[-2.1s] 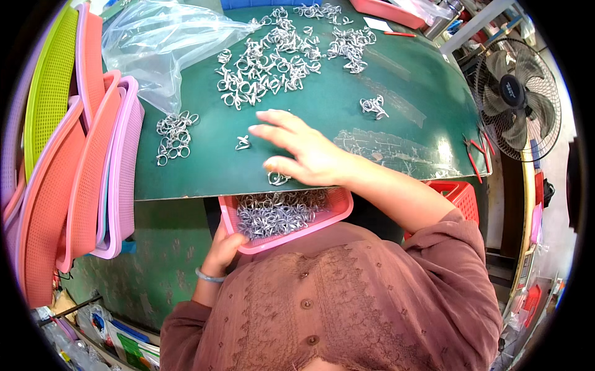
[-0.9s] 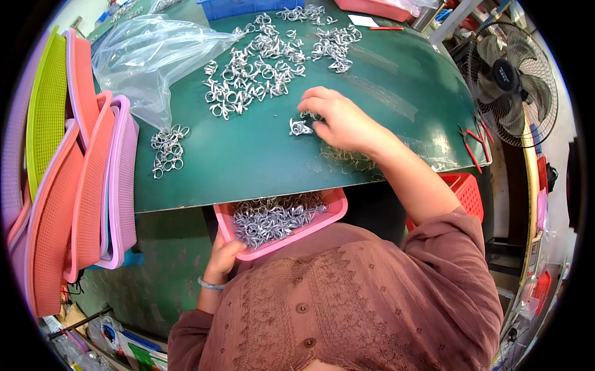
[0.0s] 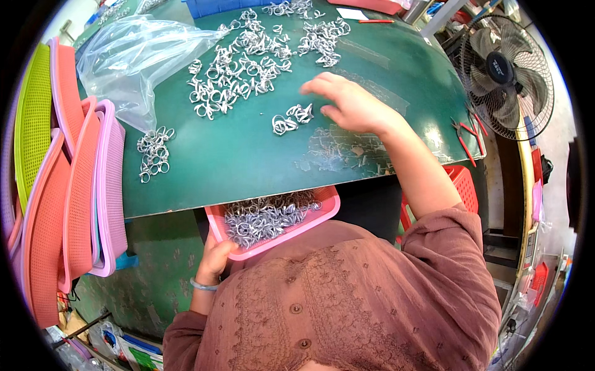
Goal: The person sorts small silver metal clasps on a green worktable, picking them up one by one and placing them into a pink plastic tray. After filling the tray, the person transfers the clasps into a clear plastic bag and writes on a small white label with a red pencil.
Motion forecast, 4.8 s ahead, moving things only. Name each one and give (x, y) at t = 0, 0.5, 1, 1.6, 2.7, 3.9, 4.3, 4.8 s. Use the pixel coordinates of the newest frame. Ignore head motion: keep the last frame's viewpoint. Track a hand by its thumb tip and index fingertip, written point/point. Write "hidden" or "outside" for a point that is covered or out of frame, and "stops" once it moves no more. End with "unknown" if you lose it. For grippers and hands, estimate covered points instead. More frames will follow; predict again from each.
small bunch of silver clasps: (292, 119) (296, 117) (305, 116) (286, 124) (312, 123) hidden hidden hidden
small bunch of silver clasps: hidden hidden hidden hidden hidden hidden (275, 82) (300, 92)
small bunch of silver clasps: hidden hidden hidden hidden hidden hidden (258, 105) (278, 115)
right hand: (323, 109)/(310, 95) (322, 105)/(308, 97) (337, 110)/(322, 102) (299, 131)/(296, 118) (326, 119)/(301, 112) (247, 94)/(239, 62) (272, 144)/(248, 117) (326, 137)/(323, 107)

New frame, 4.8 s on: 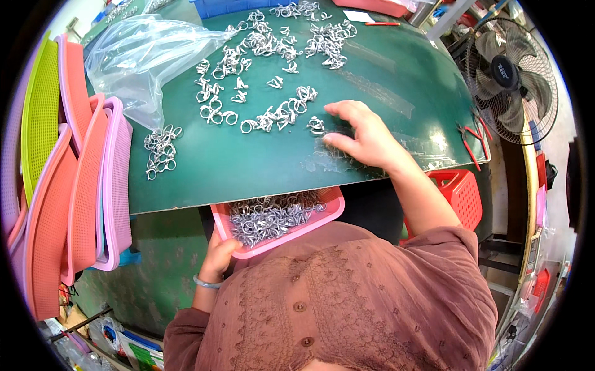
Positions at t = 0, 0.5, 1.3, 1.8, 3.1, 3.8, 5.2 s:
small bunch of silver clasps: (306, 94) (306, 94) (319, 91) (336, 105) (328, 139) (330, 175) (330, 175)
small bunch of silver clasps: (284, 115) (284, 115) (284, 115) (284, 115) (284, 115) (284, 115) (294, 137)
right hand: (331, 138)/(329, 109) (326, 131)/(318, 111) (322, 99)/(320, 87) (344, 96)/(336, 93) (353, 131)/(332, 122) (321, 137)/(318, 131) (309, 140)/(289, 123)

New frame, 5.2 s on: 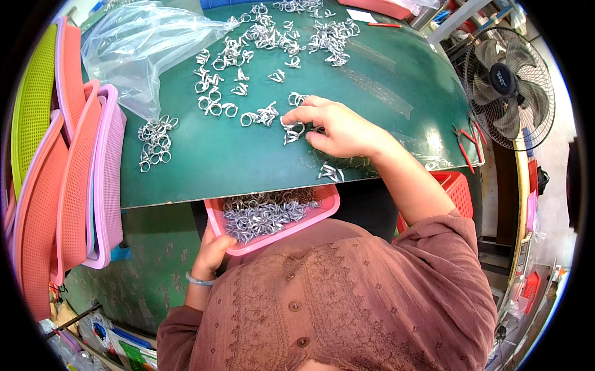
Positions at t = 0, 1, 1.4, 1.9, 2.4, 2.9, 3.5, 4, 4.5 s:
small bunch of silver clasps: (297, 99) (299, 99) (297, 136) hidden hidden hidden hidden hidden hidden
small bunch of silver clasps: (260, 116) (260, 116) (260, 116) (263, 115) (282, 106) (284, 107) (271, 187) hidden hidden
silver metal clasp: (277, 76) (277, 76) (277, 76) (277, 76) (277, 76) (277, 76) (277, 76) (276, 101) (265, 146)
right hand: (310, 136)/(290, 117) (299, 105)/(294, 87) (306, 138)/(293, 127) (282, 116)/(269, 104) (296, 112)/(289, 102) (302, 115)/(287, 89) (279, 203)/(255, 182) (280, 105)/(272, 96) (254, 107)/(244, 94)

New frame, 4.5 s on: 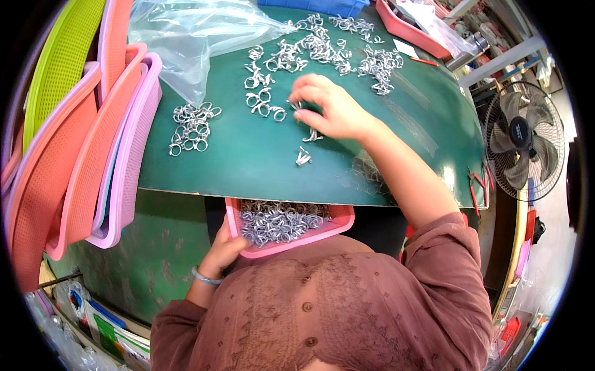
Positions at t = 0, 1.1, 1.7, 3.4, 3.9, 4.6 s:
pink plastic tray: (286, 224) (287, 223) (286, 222) (282, 222) (280, 219) (265, 223)
small bunch of silver clasps: (265, 106) (269, 133) (280, 167) hidden hidden hidden
pile of silver clasps: (380, 68) (380, 68) (380, 68) (380, 68) (375, 69) (338, 116)
left hand: (247, 241)/(243, 207) (249, 243)/(242, 208) (252, 240)/(242, 203) (246, 245)/(247, 210) (238, 244)/(237, 212) (230, 246)/(226, 221)
right hand: (300, 117)/(293, 101) (258, 128)/(260, 116) (280, 88)/(276, 78) (288, 259)/(274, 248) (382, 60)/(389, 51) (322, 124)/(312, 97)

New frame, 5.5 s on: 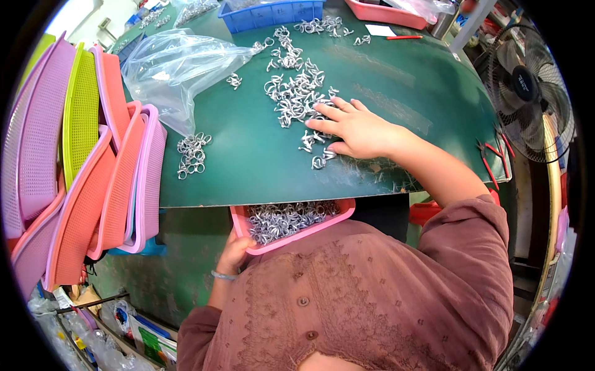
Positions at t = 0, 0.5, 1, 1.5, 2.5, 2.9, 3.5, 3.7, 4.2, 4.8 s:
pile of silver clasps: (323, 130) (316, 134) (321, 114) stops
small bunch of silver clasps: hidden hidden (342, 137) (342, 137) (346, 151) (333, 150) (319, 161) (306, 184) hidden hidden
small bunch of silver clasps: hidden hidden hidden hidden hidden hidden hidden (341, 118) (341, 118) (354, 129)
right hand: (333, 149)/(311, 123) (289, 149)/(274, 125) (333, 172)/(327, 148) (306, 217)/(297, 201) (350, 164)/(351, 149) (340, 163)/(345, 147) (329, 172)/(324, 157) (324, 186)/(304, 180) (350, 136)/(342, 121) (360, 124)/(358, 123)

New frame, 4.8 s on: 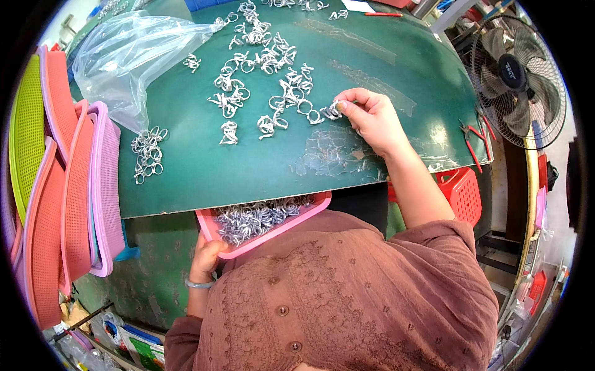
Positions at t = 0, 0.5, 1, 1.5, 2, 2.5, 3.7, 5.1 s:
pile of silver clasps: (293, 91) (293, 91) (293, 91) (293, 91) (289, 89) (279, 87) stops
small bunch of silver clasps: (332, 110) (302, 159) hidden hidden hidden hidden hidden hidden
silver metal clasp: (310, 111) (310, 111) (310, 110) (266, 203) hidden hidden hidden hidden
small bunch of silver clasps: hidden hidden hidden (292, 96) (306, 92) (275, 196) hidden hidden
small bunch of silver clasps: (270, 125) (270, 125) (270, 125) (270, 125) (270, 125) (270, 125) (277, 148) hidden
right hand: (339, 105)/(337, 104) (310, 149)/(304, 146) (311, 119)/(313, 105) (285, 186)/(279, 160) (309, 98)/(308, 97) (290, 194)/(280, 187) (286, 166)/(274, 158) (266, 121)/(263, 108)

